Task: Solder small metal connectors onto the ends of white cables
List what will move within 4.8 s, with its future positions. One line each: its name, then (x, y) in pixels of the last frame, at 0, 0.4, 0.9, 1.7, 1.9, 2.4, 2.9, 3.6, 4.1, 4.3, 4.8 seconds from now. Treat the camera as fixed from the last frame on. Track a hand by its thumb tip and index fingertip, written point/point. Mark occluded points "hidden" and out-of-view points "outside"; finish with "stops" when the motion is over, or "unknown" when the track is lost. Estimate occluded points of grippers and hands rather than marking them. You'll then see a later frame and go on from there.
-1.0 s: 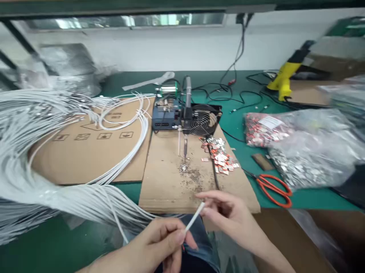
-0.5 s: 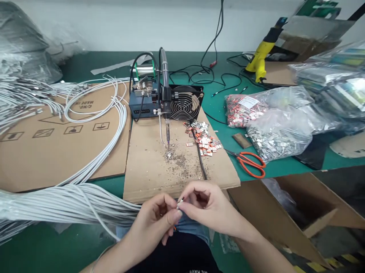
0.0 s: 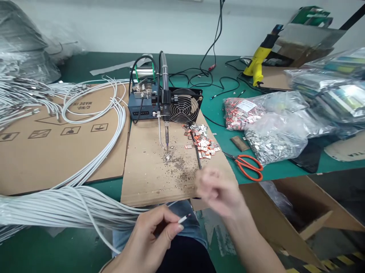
white cable: (180, 221) (171, 210) (166, 208) (164, 214) (165, 213) (168, 217) (172, 221) (166, 202) (154, 209) (151, 210) (137, 194)
small metal and orange connector: hidden hidden hidden hidden hidden hidden hidden hidden hidden (201, 151) (190, 159)
left hand: (180, 220)/(176, 233) (173, 214)/(173, 221) (172, 209)/(167, 218) (169, 213)/(168, 229) (169, 213)/(170, 229) (173, 219)/(173, 234) (173, 222)/(174, 235) (169, 204)/(163, 217) (164, 194)/(158, 206) (166, 191)/(162, 190) (162, 159)/(161, 163)
right hand: (197, 186)/(203, 196) (174, 209)/(176, 212) (180, 189)/(186, 203) (162, 216)/(172, 215) (162, 211)/(174, 215) (170, 217)/(176, 223) (180, 198)/(187, 203) (164, 199)/(172, 205) (205, 149)/(206, 151) (201, 149)/(204, 151) (190, 161)/(193, 163)

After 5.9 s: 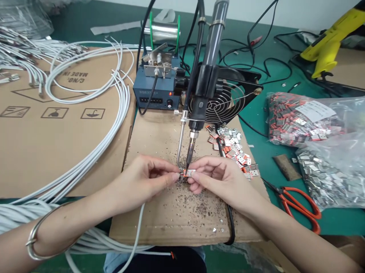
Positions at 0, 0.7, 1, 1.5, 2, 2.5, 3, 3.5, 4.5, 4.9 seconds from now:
white cable: (140, 220) (141, 221) (141, 221) (140, 223) (140, 221) (140, 221) (141, 221) (141, 222) (141, 224) (139, 228)
left hand: (184, 179)/(184, 190) (182, 178)/(182, 187) (182, 179)/(180, 187) (181, 180)/(183, 187) (184, 179)/(184, 190) (184, 178)/(184, 189) (182, 178)/(181, 189) (183, 180)/(181, 190) (182, 180)/(176, 186) (182, 180)/(181, 187)

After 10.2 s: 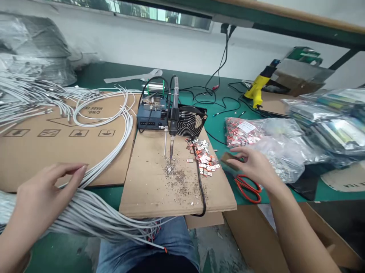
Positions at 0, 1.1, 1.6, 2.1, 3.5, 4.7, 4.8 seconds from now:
brown sponge pad: (230, 160) (178, 165) (180, 171) (194, 167) (225, 153) stops
white cable: hidden hidden hidden hidden (173, 239) (148, 252) (149, 252)
left hand: (84, 170)/(84, 171) (69, 171)/(75, 169) (64, 171)/(70, 167) (65, 171)/(69, 167) unknown
right hand: (227, 161)/(228, 156) (180, 164)/(180, 166) (182, 169)/(180, 170) (196, 166)/(195, 165) (171, 230)/(167, 245) (176, 203)/(177, 208) (167, 218)/(162, 220)

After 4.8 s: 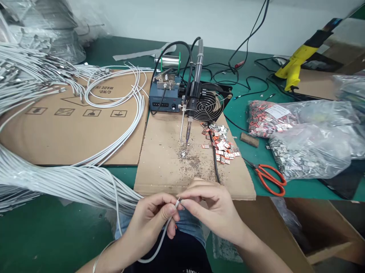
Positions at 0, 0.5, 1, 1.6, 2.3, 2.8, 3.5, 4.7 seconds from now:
white cable: (164, 233) (177, 205) (177, 200) (165, 228) (172, 232) (175, 232) (178, 231) (167, 240)
left hand: (181, 204)/(177, 218) (176, 204)/(183, 213) (178, 203)/(181, 208) (181, 200)/(177, 208) (187, 205)/(180, 208) (189, 203)/(183, 208) (192, 205)/(186, 209) (199, 204)/(201, 200)
right hand: (182, 202)/(177, 204) (180, 203)/(177, 207) (181, 201)/(181, 205) (192, 183)/(197, 190) (182, 198)/(189, 206) (185, 196)/(193, 205) (189, 197)/(193, 205) unknown

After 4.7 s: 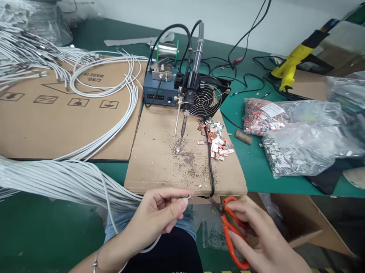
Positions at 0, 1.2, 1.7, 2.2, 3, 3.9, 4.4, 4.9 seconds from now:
white cable: (157, 240) (191, 205) (185, 204) (189, 206) (192, 207) (183, 205) (164, 234) (170, 230)
orange-handled scissors: hidden hidden (220, 226) (217, 229) (219, 225) (257, 181) (269, 168) (261, 170)
left hand: (192, 202)/(194, 197) (192, 205)/(195, 206) (191, 204)/(192, 204) (194, 208)/(198, 206) (197, 208)/(201, 208) (189, 205)/(188, 213) (193, 202)/(187, 212) (199, 209)/(191, 210)

